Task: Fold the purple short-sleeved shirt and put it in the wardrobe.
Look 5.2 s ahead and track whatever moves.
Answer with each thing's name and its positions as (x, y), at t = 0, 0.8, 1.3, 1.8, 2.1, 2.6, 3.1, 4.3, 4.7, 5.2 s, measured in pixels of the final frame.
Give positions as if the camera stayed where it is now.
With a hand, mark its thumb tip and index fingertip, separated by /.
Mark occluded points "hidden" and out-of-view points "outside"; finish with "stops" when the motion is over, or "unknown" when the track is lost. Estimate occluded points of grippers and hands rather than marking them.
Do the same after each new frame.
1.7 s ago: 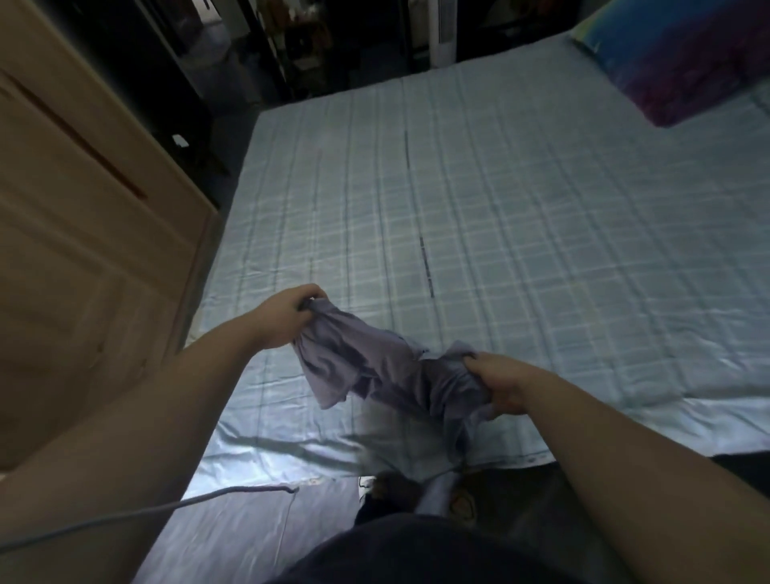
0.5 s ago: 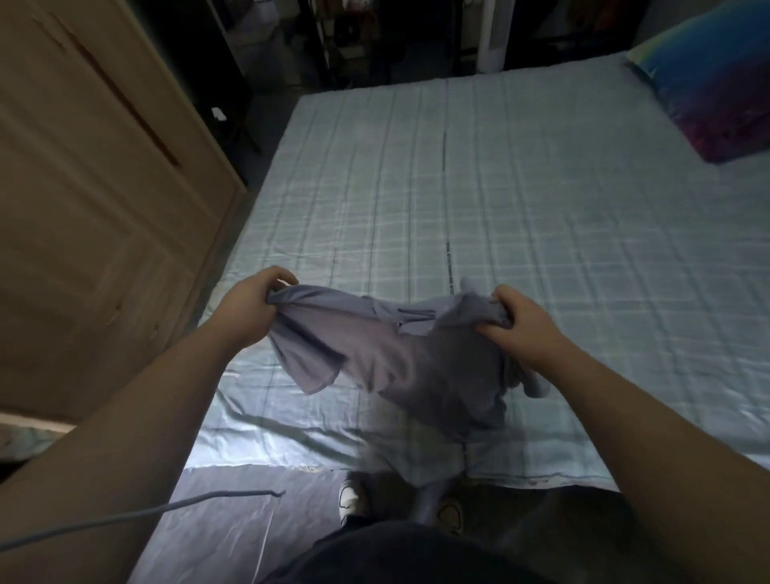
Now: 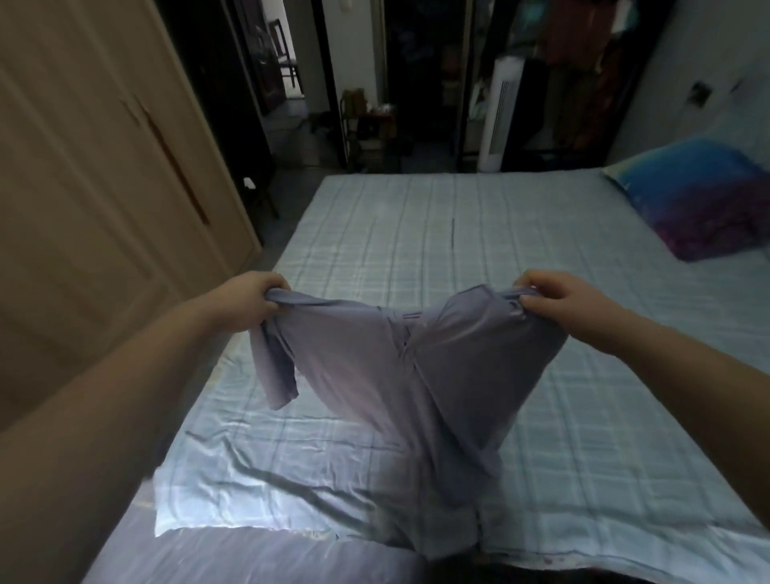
purple short-sleeved shirt: (411, 379) (269, 450) (288, 469) (309, 420) (438, 430) outside (676, 440) (498, 374) (497, 368) (502, 377)
left hand: (280, 308)/(287, 303) (139, 169)/(165, 190) (163, 187)/(172, 190) (190, 159)/(208, 178) (264, 168)/(265, 186) (403, 207)/(408, 219) (448, 256)/(431, 280) (439, 295)/(433, 300) (439, 300)/(433, 293) (482, 328)/(481, 315)
right hand: (515, 299)/(514, 304) (576, 218)/(563, 212) (582, 181)/(568, 205) (629, 165)/(625, 192) (722, 169)/(710, 184) outside outside (551, 300)/(558, 306) (547, 306)/(548, 300) (508, 327)/(508, 315)

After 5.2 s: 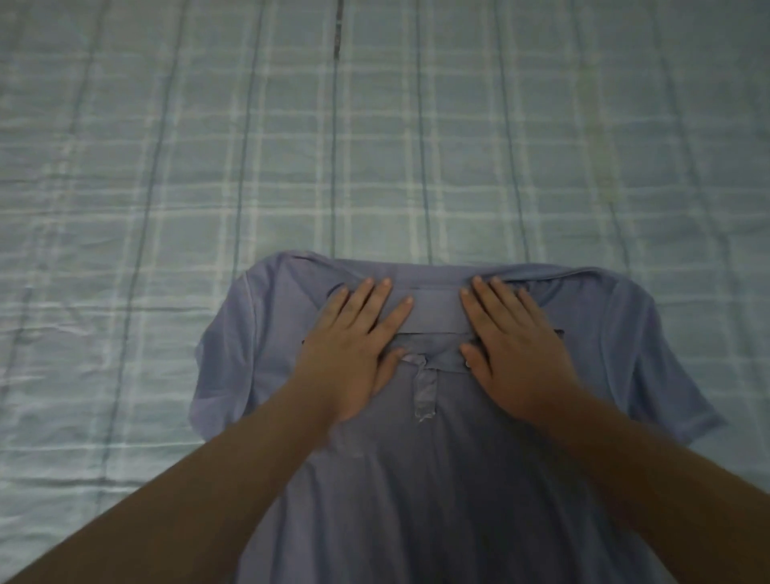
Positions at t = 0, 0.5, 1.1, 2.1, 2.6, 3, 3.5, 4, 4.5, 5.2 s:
purple short-sleeved shirt: (433, 464) (433, 464) (428, 456) (409, 459) (340, 494) (332, 506) (323, 526) (397, 474) (441, 484) (470, 452)
left hand: (398, 346)/(400, 300) (401, 341)/(405, 292) (176, 382)/(174, 340) (151, 393)/(139, 404) (119, 354)/(123, 344) (148, 392)/(163, 384) (98, 392)/(84, 399) (105, 409)/(101, 410) (226, 405)/(255, 355) (283, 501)/(268, 439)
right hand: (467, 341)/(471, 293) (464, 341)/(469, 294) (290, 396)/(286, 354) (236, 376)/(250, 327) (197, 330)/(195, 328) (177, 302)/(181, 310) (169, 323)/(169, 302) (222, 382)/(252, 329) (301, 396)/(316, 355) (283, 407)/(295, 352)

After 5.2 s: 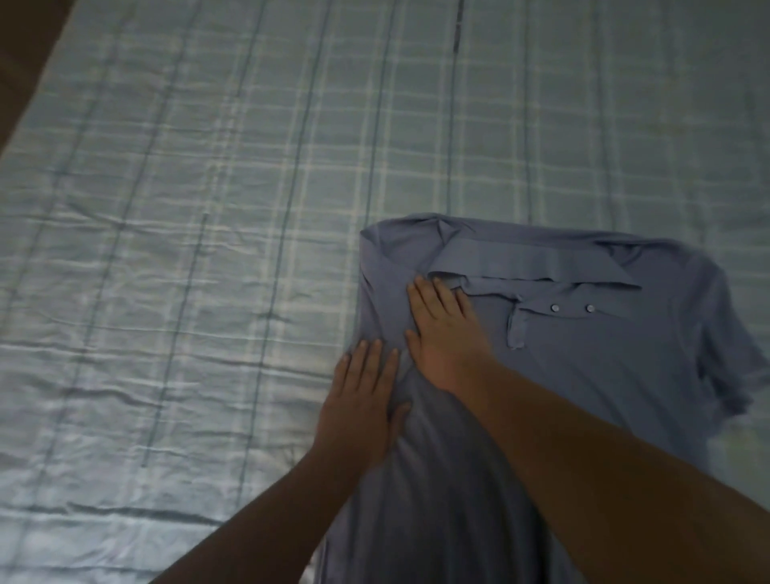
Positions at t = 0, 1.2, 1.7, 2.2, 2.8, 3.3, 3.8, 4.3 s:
purple short-sleeved shirt: (553, 385) (551, 432) (552, 424) (584, 418) (523, 424) (526, 454) (528, 472) (542, 525)
left hand: (406, 398)/(391, 352) (714, 438)/(723, 426) (757, 432)/(756, 420) (694, 396)/(689, 403) (632, 415)/(618, 369) (616, 444)/(600, 401) outside outside
right hand: (409, 326)/(414, 287) outside outside (718, 273)/(718, 278) (632, 325)/(639, 290) (664, 392)/(676, 352) outside outside

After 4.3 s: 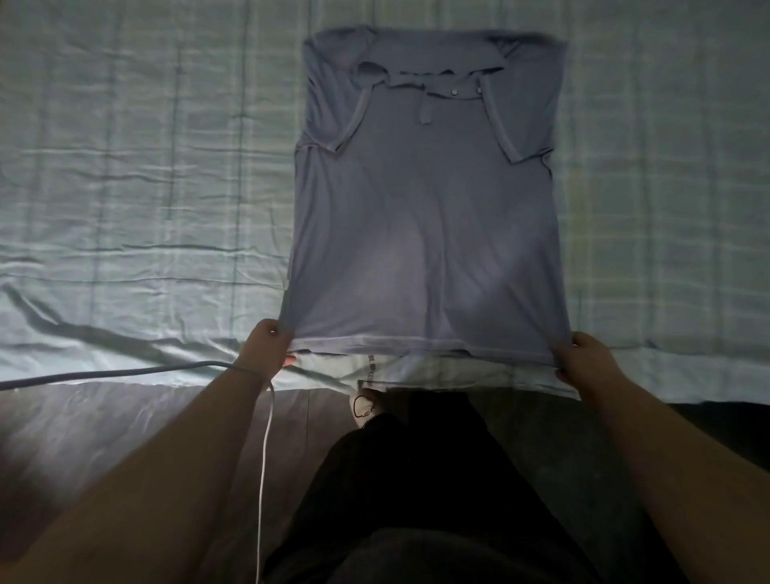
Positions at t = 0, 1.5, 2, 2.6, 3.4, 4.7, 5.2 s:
purple short-sleeved shirt: (427, 205) (454, 138) (434, 142) (431, 148) (432, 140) stops
left hand: (292, 331)/(289, 335) (257, 107)/(262, 104) (309, 74)/(315, 70) (407, 117)/(404, 91) (406, 117)/(401, 92) (548, 109)/(530, 111) (562, 109)/(534, 92)
right hand: (553, 346)/(553, 347) (640, 84)/(628, 81) (564, 68)/(558, 72) (467, 108)/(472, 87) (448, 118)/(452, 95) (546, 209)/(559, 212) (547, 202)/(560, 208)

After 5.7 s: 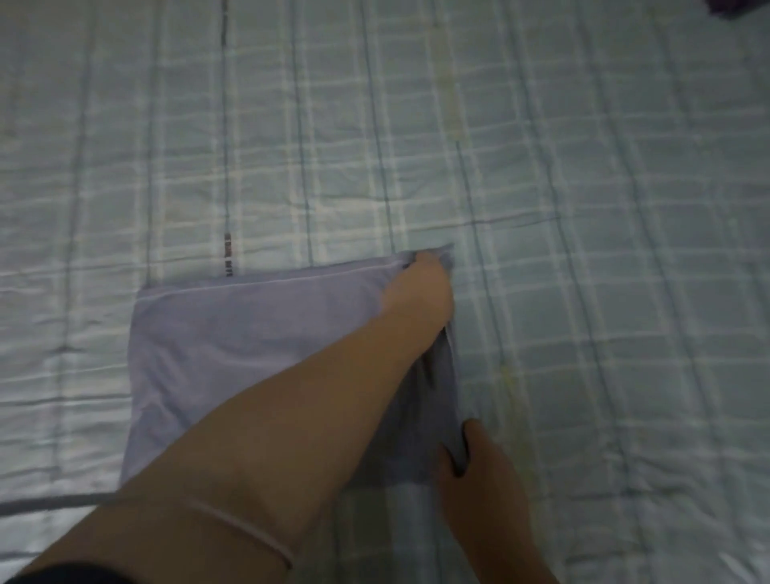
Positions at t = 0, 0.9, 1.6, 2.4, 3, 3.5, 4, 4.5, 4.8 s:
purple short-sleeved shirt: (283, 359) (228, 387) (206, 385) (230, 429) (216, 480) (245, 423) (237, 425) stops
left hand: (430, 277)/(424, 270) (127, 320)/(123, 305) (185, 526)/(197, 458) (145, 580)/(201, 518) outside/(131, 570) (137, 397)/(128, 383) (209, 444)/(194, 394) (176, 435)/(165, 397) (153, 430)/(136, 438)
right hand: (436, 445)/(463, 460) (100, 527)/(100, 489) (247, 515)/(242, 452) (310, 543)/(280, 494) (307, 555)/(307, 523) (310, 358)/(322, 365) (247, 434)/(256, 387) (270, 408)/(280, 368) (304, 401)/(326, 397)

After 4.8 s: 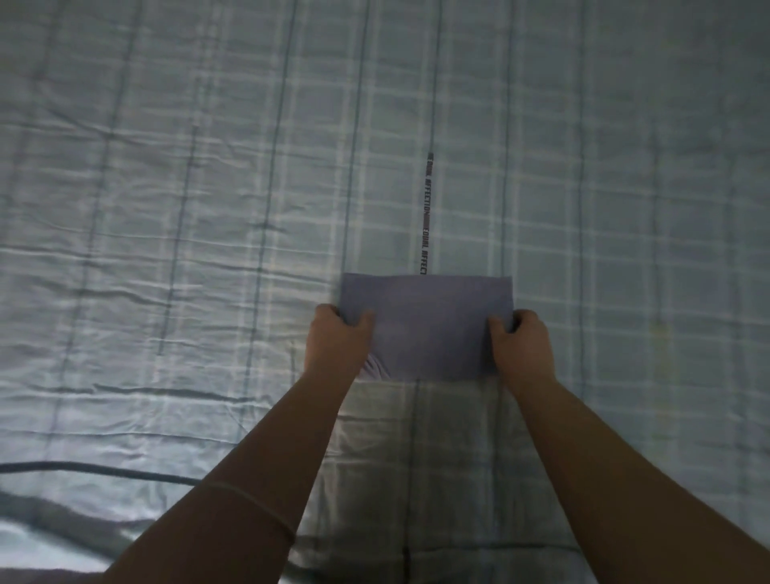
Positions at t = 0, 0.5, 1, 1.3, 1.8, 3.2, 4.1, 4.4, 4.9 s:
purple short-sleeved shirt: (426, 328) (433, 330) (526, 495) hidden hidden hidden hidden hidden hidden
left hand: (367, 313)/(344, 317) (367, 316)/(362, 329) (340, 552)/(340, 523) unknown
right hand: (495, 318)/(506, 319) (504, 323)/(496, 327) (727, 461)/(671, 440) unknown

